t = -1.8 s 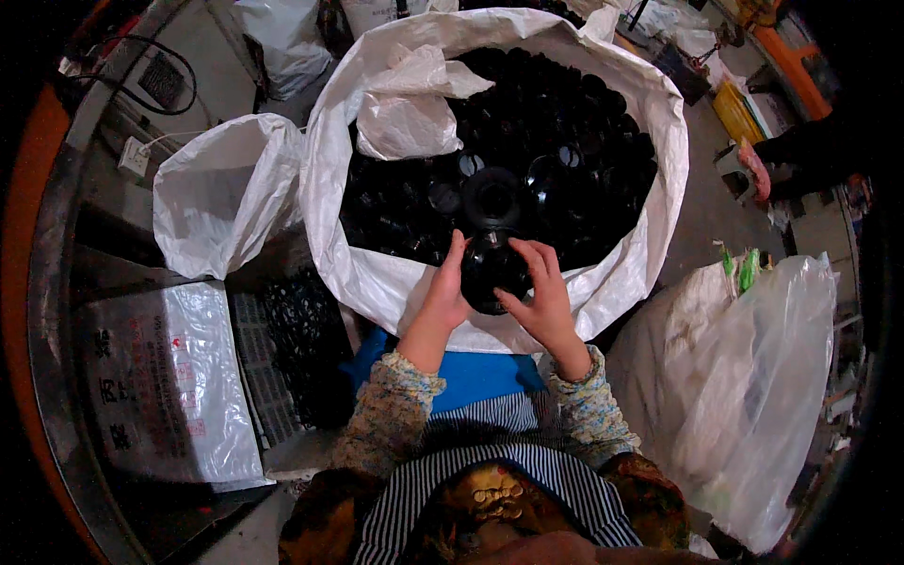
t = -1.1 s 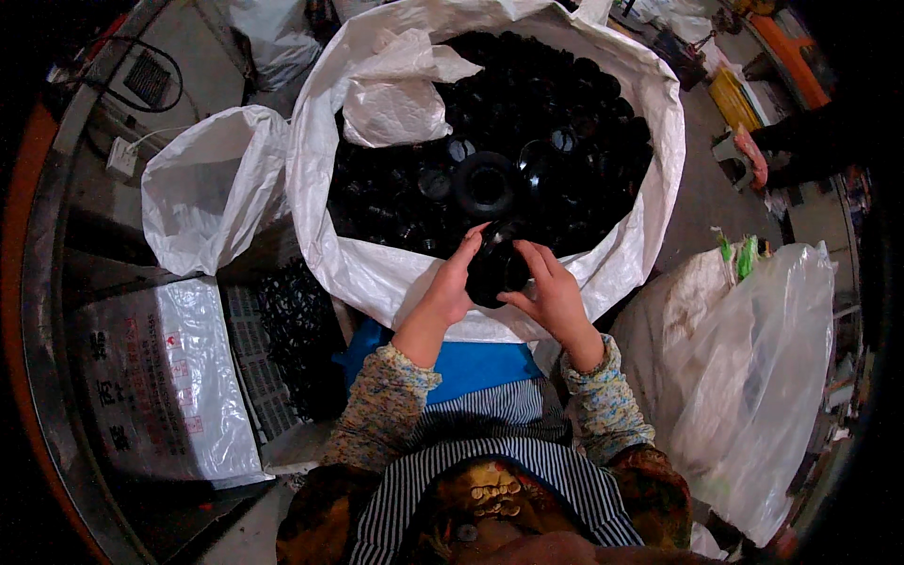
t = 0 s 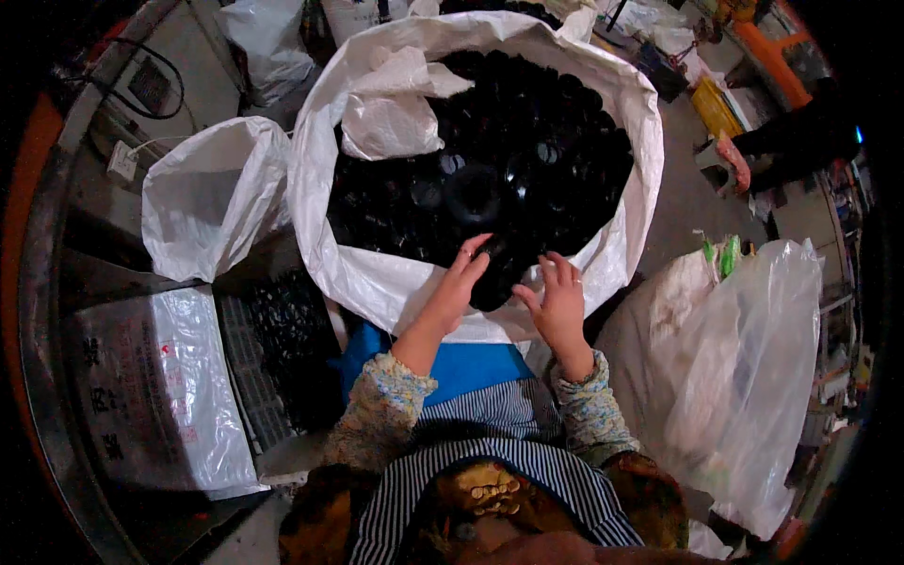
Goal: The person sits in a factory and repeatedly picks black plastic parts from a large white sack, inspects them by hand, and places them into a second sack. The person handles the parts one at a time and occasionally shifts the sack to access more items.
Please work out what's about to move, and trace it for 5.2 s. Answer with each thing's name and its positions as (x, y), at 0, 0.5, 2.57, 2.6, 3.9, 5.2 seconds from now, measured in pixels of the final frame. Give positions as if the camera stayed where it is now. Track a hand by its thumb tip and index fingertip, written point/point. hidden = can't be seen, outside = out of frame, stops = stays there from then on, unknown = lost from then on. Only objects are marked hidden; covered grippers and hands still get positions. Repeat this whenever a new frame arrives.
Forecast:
round black plastic lid: (503, 273) (743, 307) hidden hidden hidden hidden
left hand: (485, 255)/(493, 238) (439, 234)/(437, 223) (484, 262)/(465, 254) (483, 262)/(466, 254) (498, 241)/(507, 226) (497, 246)/(504, 237)
right hand: (511, 300)/(538, 253) (718, 326)/(709, 279) (459, 208)/(454, 195) (475, 213)/(471, 197) (522, 286)/(533, 235) (518, 286)/(545, 242)

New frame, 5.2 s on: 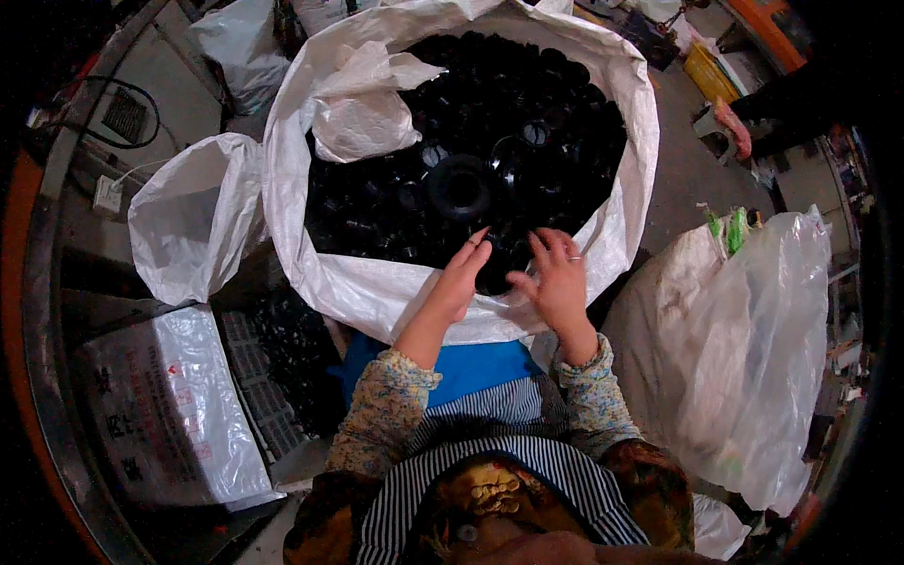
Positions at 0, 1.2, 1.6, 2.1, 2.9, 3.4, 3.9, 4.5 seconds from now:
round black plastic lid: (504, 258) (504, 251) (829, 305) (809, 366) (777, 426) (744, 411) (758, 420) (704, 408)
left hand: (484, 241)/(493, 229) (481, 230)/(482, 218) (468, 250)/(456, 233) (468, 268)/(464, 235) (672, 374)/(695, 372) (619, 332)/(644, 317) (690, 362)/(697, 353) (624, 358)/(627, 341)
right hand: (510, 282)/(535, 233) (519, 246)/(525, 213) (779, 306)/(763, 237) (661, 337)/(667, 294) (701, 410)/(704, 396) (747, 408)/(751, 418) (710, 412)/(722, 401) (642, 395)/(677, 338)

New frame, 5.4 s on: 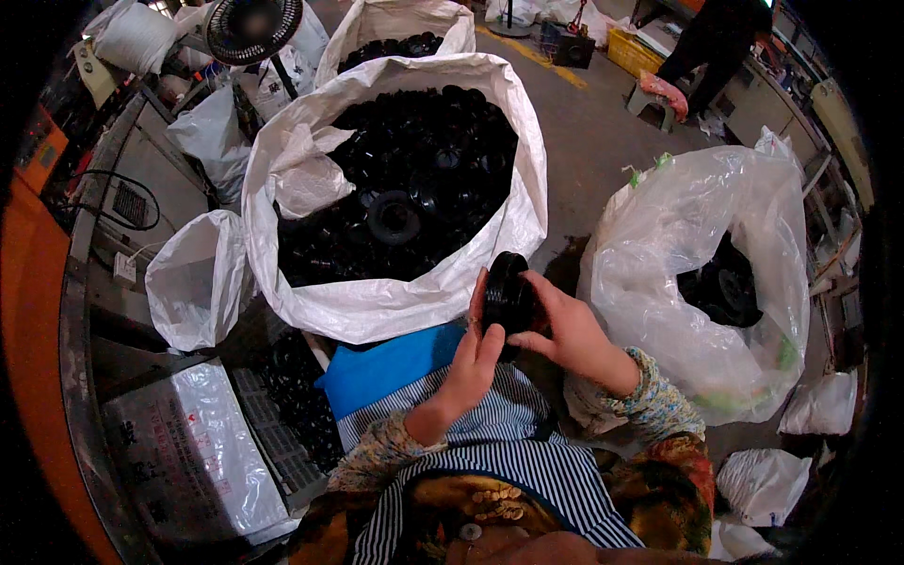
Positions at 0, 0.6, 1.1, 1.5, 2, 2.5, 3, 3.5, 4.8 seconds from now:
round black plastic lid: (506, 304) (745, 269) hidden hidden hidden hidden hidden hidden hidden
round black plastic lid: hidden hidden hidden (403, 261) (412, 263) (415, 260) (415, 261) (417, 261) (461, 274)
left hand: (495, 324)/(481, 276) (440, 298)/(423, 267) (379, 249)/(378, 250) (386, 247)/(393, 248) (393, 247)/(389, 247) (388, 246)/(391, 242) (388, 244)/(395, 240) (387, 244)/(397, 240) (417, 256)/(435, 236)
right hand: (514, 341)/(528, 273) (733, 286)/(749, 266) (444, 277)/(437, 263) (416, 278)/(417, 267) (470, 233)/(466, 224) (426, 242)/(419, 233) (421, 266)/(414, 230) (416, 263)/(421, 231) (478, 288)/(480, 246)

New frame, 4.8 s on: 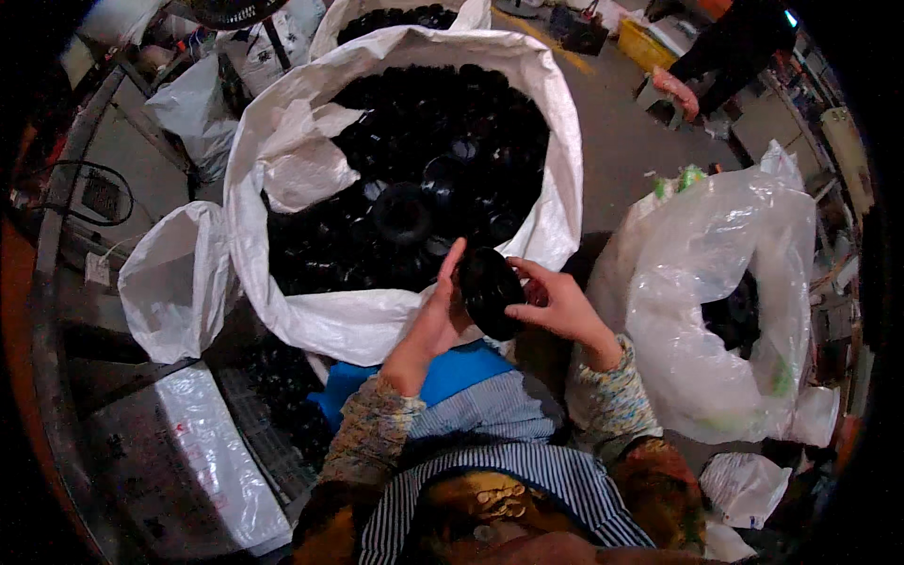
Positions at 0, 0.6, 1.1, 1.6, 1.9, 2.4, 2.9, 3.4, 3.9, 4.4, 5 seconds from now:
round black plastic lid: (490, 292) (465, 281) (449, 278) (426, 278) (440, 279) (759, 315) hidden hidden hidden hidden hidden
black plastic lid with recessed centre: (403, 213) (403, 213) (403, 213) (403, 213) (403, 213) (403, 213) (397, 222) (409, 259) (404, 260) (415, 264) (437, 270)
left hand: (443, 272)/(458, 243) (402, 261)/(441, 253) (421, 269)/(421, 235) (390, 263)/(411, 233) (401, 260)/(416, 231) (374, 230)/(363, 228) (397, 229)/(387, 216) (387, 240)/(401, 226) (356, 237)/(400, 222) (378, 244)/(404, 228) (410, 245)/(427, 230)
right hand: (510, 310)/(511, 260) (503, 238)/(475, 251) (464, 308)/(470, 248) (436, 304)/(439, 244) (453, 294)/(460, 242) (680, 252)/(696, 220) (468, 251)/(470, 243) (433, 266)/(439, 255) (422, 284)/(420, 244) (433, 290)/(414, 238) (444, 295)/(445, 238)

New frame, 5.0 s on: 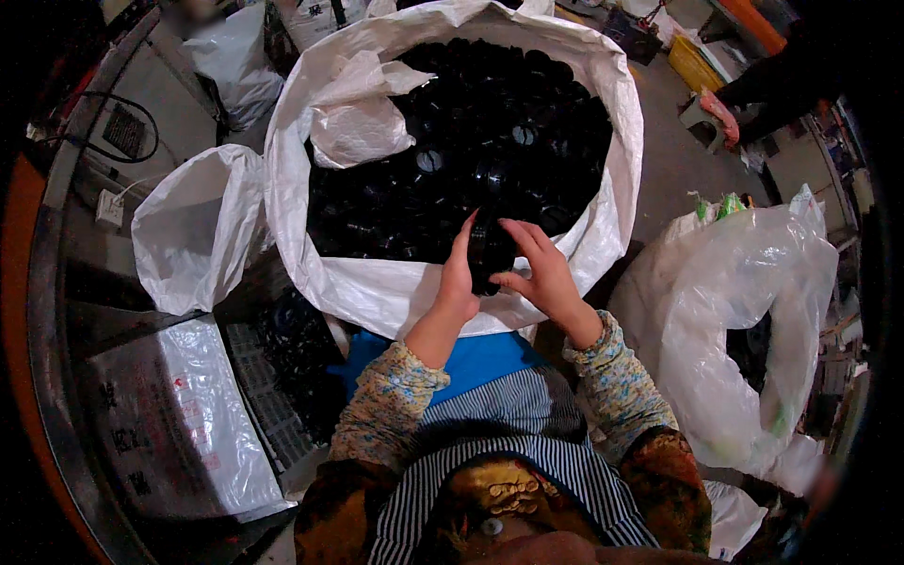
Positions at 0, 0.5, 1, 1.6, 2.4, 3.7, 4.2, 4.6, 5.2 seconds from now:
black plastic lid with recessed centre: (490, 253) (513, 254) (517, 251) hidden hidden hidden hidden hidden hidden
left hand: (468, 222)/(485, 211) (460, 215)/(491, 215) (475, 224)/(481, 212) (422, 222)/(436, 239) (440, 226)/(438, 221) (429, 226)/(437, 224) (431, 226)/(440, 225) (432, 227)/(442, 222) (439, 224)/(442, 212)
right hand: (495, 280)/(507, 222) (511, 249)/(522, 218) (510, 233)/(520, 209) (549, 235)/(557, 200) (535, 220)/(531, 186) (464, 215)/(480, 184) (478, 243)/(479, 228) (474, 250)/(475, 235) (488, 248)/(471, 225)

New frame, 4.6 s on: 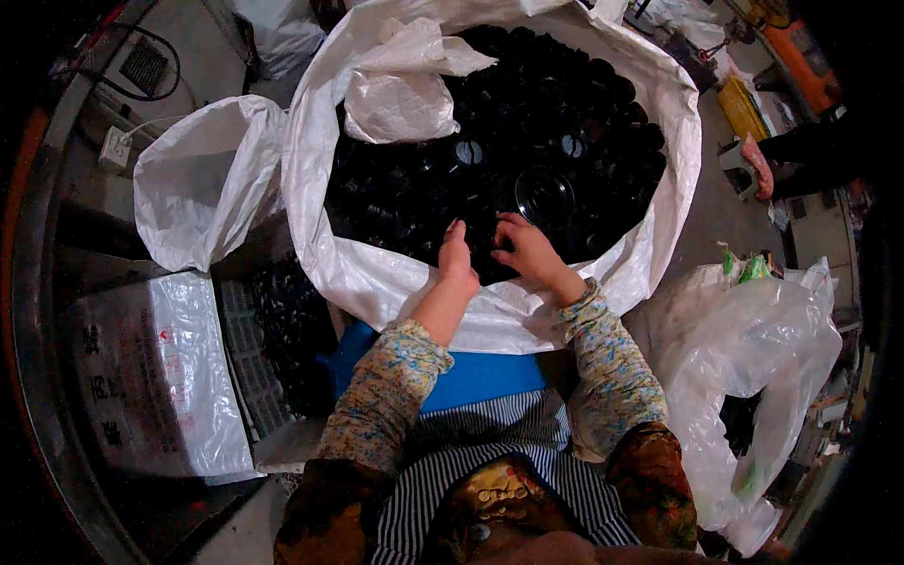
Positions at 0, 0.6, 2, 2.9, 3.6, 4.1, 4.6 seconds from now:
round black plastic lid: (486, 250) (494, 247) (754, 437) hidden hidden hidden hidden
glossy black plastic lid: (544, 196) (544, 196) (544, 196) (487, 253) (492, 247) stops
right hand: (497, 256)/(501, 240) (511, 257)/(499, 230) (697, 314)/(721, 291) (545, 170)/(547, 165) (495, 247)/(496, 223) (491, 243)/(497, 209) (492, 236)/(499, 199)

